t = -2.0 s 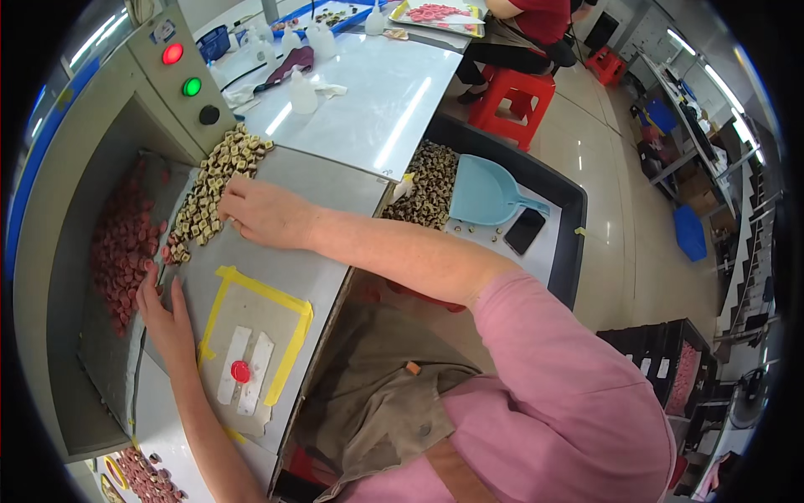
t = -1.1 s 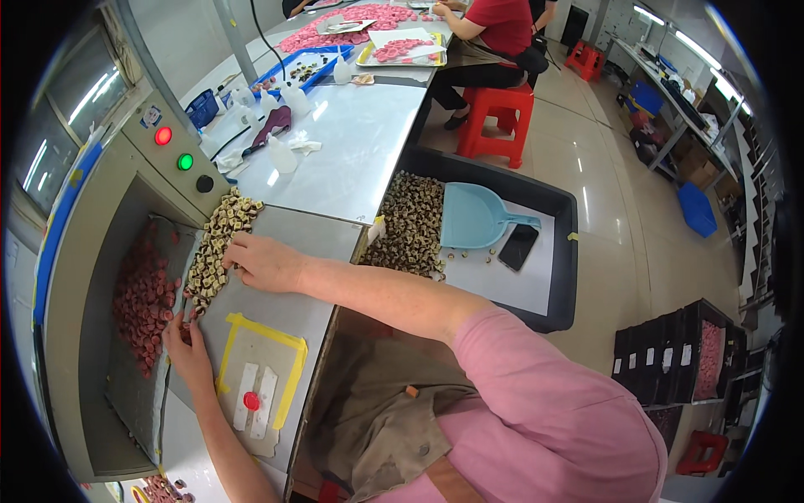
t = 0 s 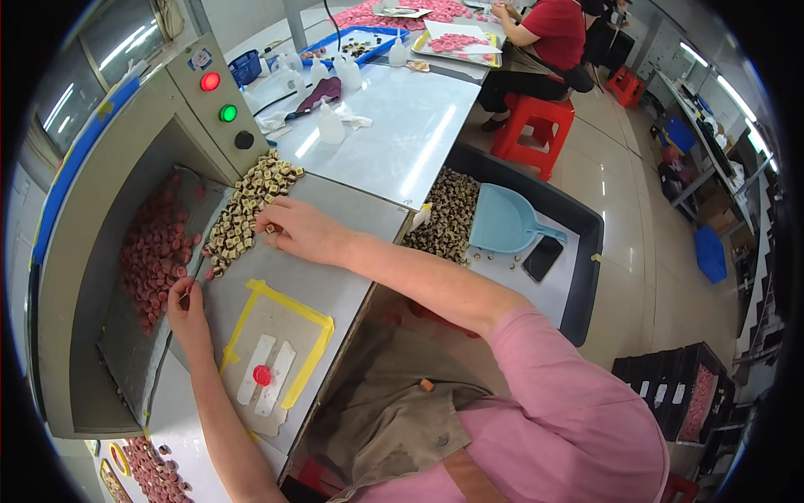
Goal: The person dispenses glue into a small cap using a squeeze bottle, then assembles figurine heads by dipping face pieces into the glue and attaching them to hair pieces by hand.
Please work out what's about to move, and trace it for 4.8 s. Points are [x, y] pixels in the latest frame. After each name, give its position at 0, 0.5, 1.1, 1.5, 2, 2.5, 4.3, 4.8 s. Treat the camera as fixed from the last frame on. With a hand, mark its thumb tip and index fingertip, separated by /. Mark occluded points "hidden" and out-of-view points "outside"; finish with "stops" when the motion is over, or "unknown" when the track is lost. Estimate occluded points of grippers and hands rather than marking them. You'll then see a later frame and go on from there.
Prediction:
cream figurine face piece: [270, 229] [287, 302] [283, 300] [277, 315] hidden hidden [262, 400] [287, 390]
pink figurine hair piece: hidden [182, 278] [240, 404] [242, 412] [240, 394] [244, 396] [259, 402] [283, 393]
left hand: [193, 287]/[191, 281] [185, 299]/[180, 285] [232, 412]/[228, 390] [235, 423]/[227, 399] [235, 404]/[227, 381] [233, 402]/[237, 388] [262, 411]/[252, 395] [285, 400]/[253, 380]
right hand: [271, 236]/[262, 229] [289, 302]/[278, 295] [292, 304]/[279, 294] [291, 316]/[275, 314] [288, 312]/[284, 309] [294, 315]/[294, 312] [269, 398]/[254, 392] [294, 403]/[273, 388]

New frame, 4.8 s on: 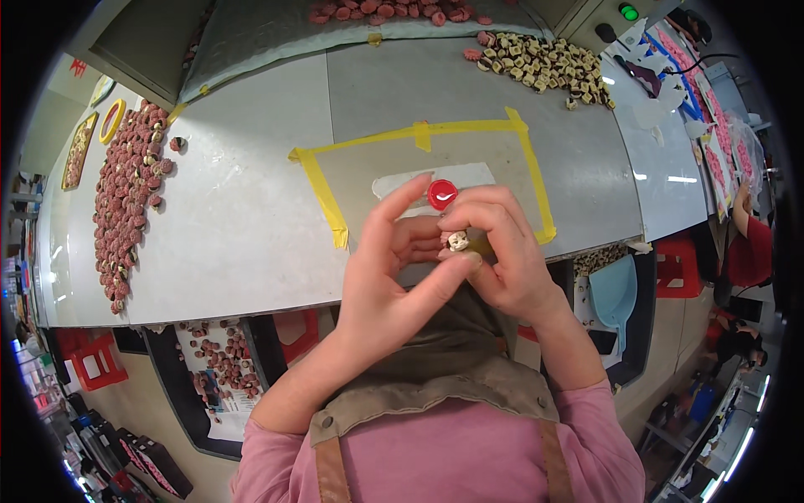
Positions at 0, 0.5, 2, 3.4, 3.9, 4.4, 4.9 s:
cream figurine face piece: hidden hidden [549, 147] [520, 158] [456, 191] [441, 189] [441, 197]
pink figurine hair piece: hidden hidden hidden [393, 196] [391, 197] [398, 195] [429, 195]
left hand: [454, 253]/[426, 182] [366, 181]/[363, 146] [424, 16]/[422, 2] [364, 199]/[391, 164] [364, 198]/[391, 169] [371, 198]/[393, 166] [417, 204]/[426, 178]
right hand: [442, 260]/[446, 220] [513, 226]/[519, 189] [548, 160]/[555, 145] [530, 168]/[525, 149] [474, 201]/[466, 181] [458, 197]/[451, 180] [454, 209]/[448, 186]

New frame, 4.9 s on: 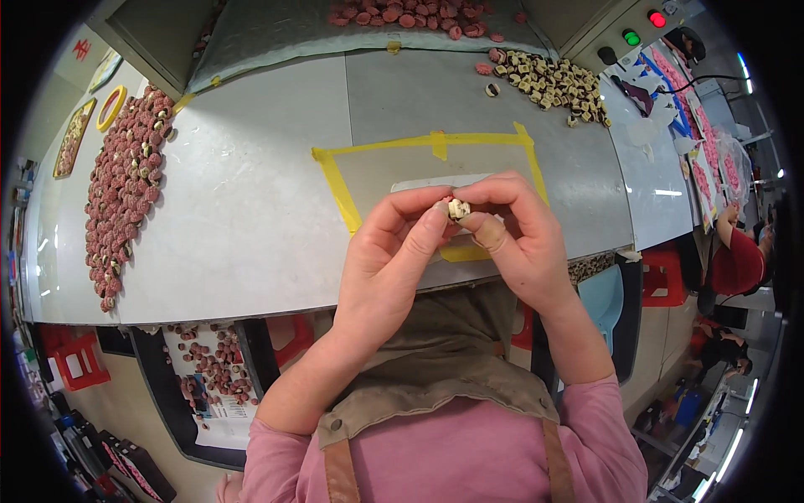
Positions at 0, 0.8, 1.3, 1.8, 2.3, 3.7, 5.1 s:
cream figurine face piece: [459, 209] [482, 247] hidden hidden hidden hidden hidden
pink figurine hair piece: [447, 206] [471, 243] hidden hidden hidden hidden hidden
cream figurine face piece: hidden hidden hidden [554, 102] hidden [458, 203] hidden
pink figurine hair piece: hidden hidden hidden hidden [462, 43] [446, 201] hidden
left hand: [438, 214]/[444, 190] [484, 259]/[457, 189] [340, 190]/[342, 163] [334, 94]/[343, 62] [461, 53]/[466, 37] [435, 211]/[444, 186] [169, 150]/[165, 131]
right hand: [469, 220]/[465, 199] [461, 262]/[475, 228] [514, 215]/[523, 182] [554, 109]/[557, 98] [538, 199]/[530, 183] [471, 216]/[467, 195] [539, 200]/[537, 176]

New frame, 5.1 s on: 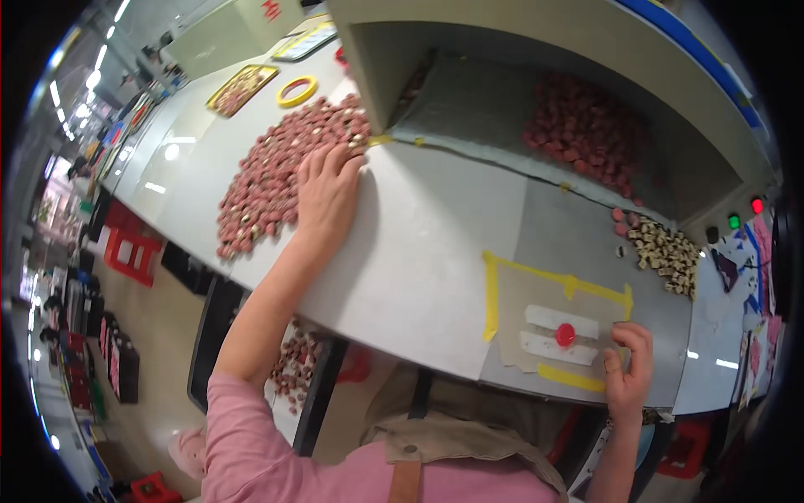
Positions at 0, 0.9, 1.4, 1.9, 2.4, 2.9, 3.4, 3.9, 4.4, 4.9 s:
pile of pink hair pieces: [584, 132] [578, 149] [591, 156] [591, 161] [575, 162] [589, 160] [592, 173] [589, 180] stops
cream figurine face piece: hidden hidden hidden hidden hidden hidden hidden [634, 238] [641, 308] [629, 324]
left hand: [356, 177]/[359, 159] [571, 158]/[546, 101] [569, 163]/[541, 100] [569, 160]/[544, 97] [571, 153]/[538, 91] [573, 152]/[541, 92] [575, 147]/[543, 96] [566, 151]/[560, 133] [541, 231]/[544, 217] [537, 239]/[545, 222]
right hand: [610, 354]/[616, 335] [543, 78]/[552, 75] [567, 84]/[570, 75] [564, 105]/[568, 99] [531, 84]/[538, 73] [583, 79]/[589, 69] [586, 108]/[589, 108] [636, 245]/[637, 234] [643, 318]/[645, 301] [625, 334]/[633, 320]

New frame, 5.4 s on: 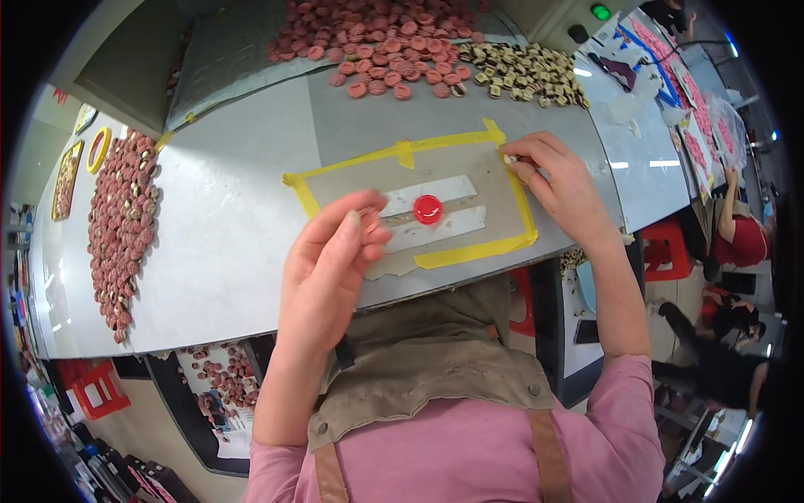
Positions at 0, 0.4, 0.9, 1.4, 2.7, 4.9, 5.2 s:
cream figurine face piece: [510, 158] [508, 160] [513, 167] [514, 172] [427, 207] hidden hidden
pink figurine hair piece: [369, 221] [373, 207] [374, 204] [369, 213] [384, 223] hidden hidden
left hand: [355, 226]/[363, 198] [349, 212]/[370, 182] [361, 211]/[372, 182] [351, 222]/[365, 190] [375, 234]/[378, 200] [266, 199]/[258, 182] [189, 172]/[177, 144]
right hand: [519, 168]/[513, 151] [508, 169]/[516, 158] [515, 176]/[519, 163] [521, 180]/[515, 165] [444, 215]/[437, 198] [526, 210]/[527, 195] [539, 172]/[537, 154]

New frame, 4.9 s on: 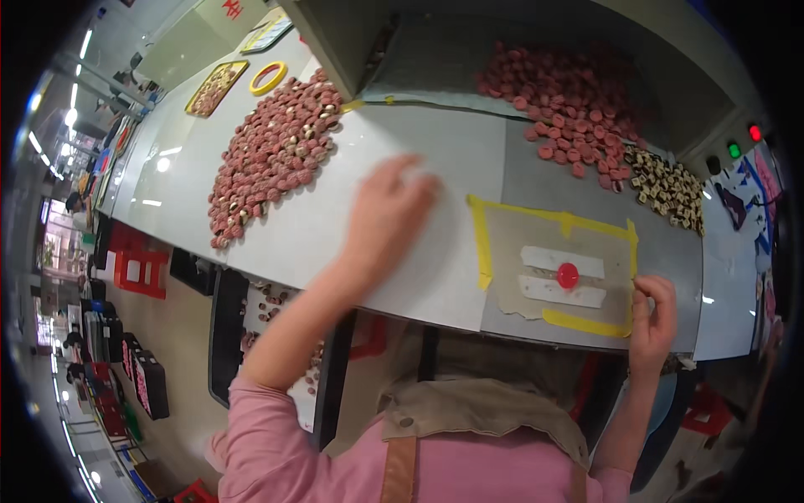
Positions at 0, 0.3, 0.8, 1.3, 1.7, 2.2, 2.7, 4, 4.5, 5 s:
cream figurine face piece: hidden hidden hidden [622, 261] [625, 260] [608, 261] [553, 267] [559, 277] [553, 279] [560, 290]
pink figurine hair piece: hidden hidden hidden [509, 229] [524, 255] [528, 258] [528, 261] [550, 272] [547, 274] [553, 284]
left hand: [428, 201]/[426, 184] [360, 145]/[358, 115] [561, 173]/[563, 163] [514, 236]/[521, 214] [517, 251]/[530, 232] [515, 253]/[533, 237] [521, 266]/[532, 239] [542, 282]/[550, 259] [536, 279]/[548, 255] [546, 298]/[545, 240]
right hand: [629, 296]/[634, 282] [646, 267]/[649, 251] [607, 195]/[609, 184] [623, 271]/[623, 254] [632, 272]/[634, 255] [616, 268]/[618, 257] [558, 276]/[565, 263] [554, 290]/[567, 272] [552, 293]/[565, 268] [544, 299]/[559, 273]

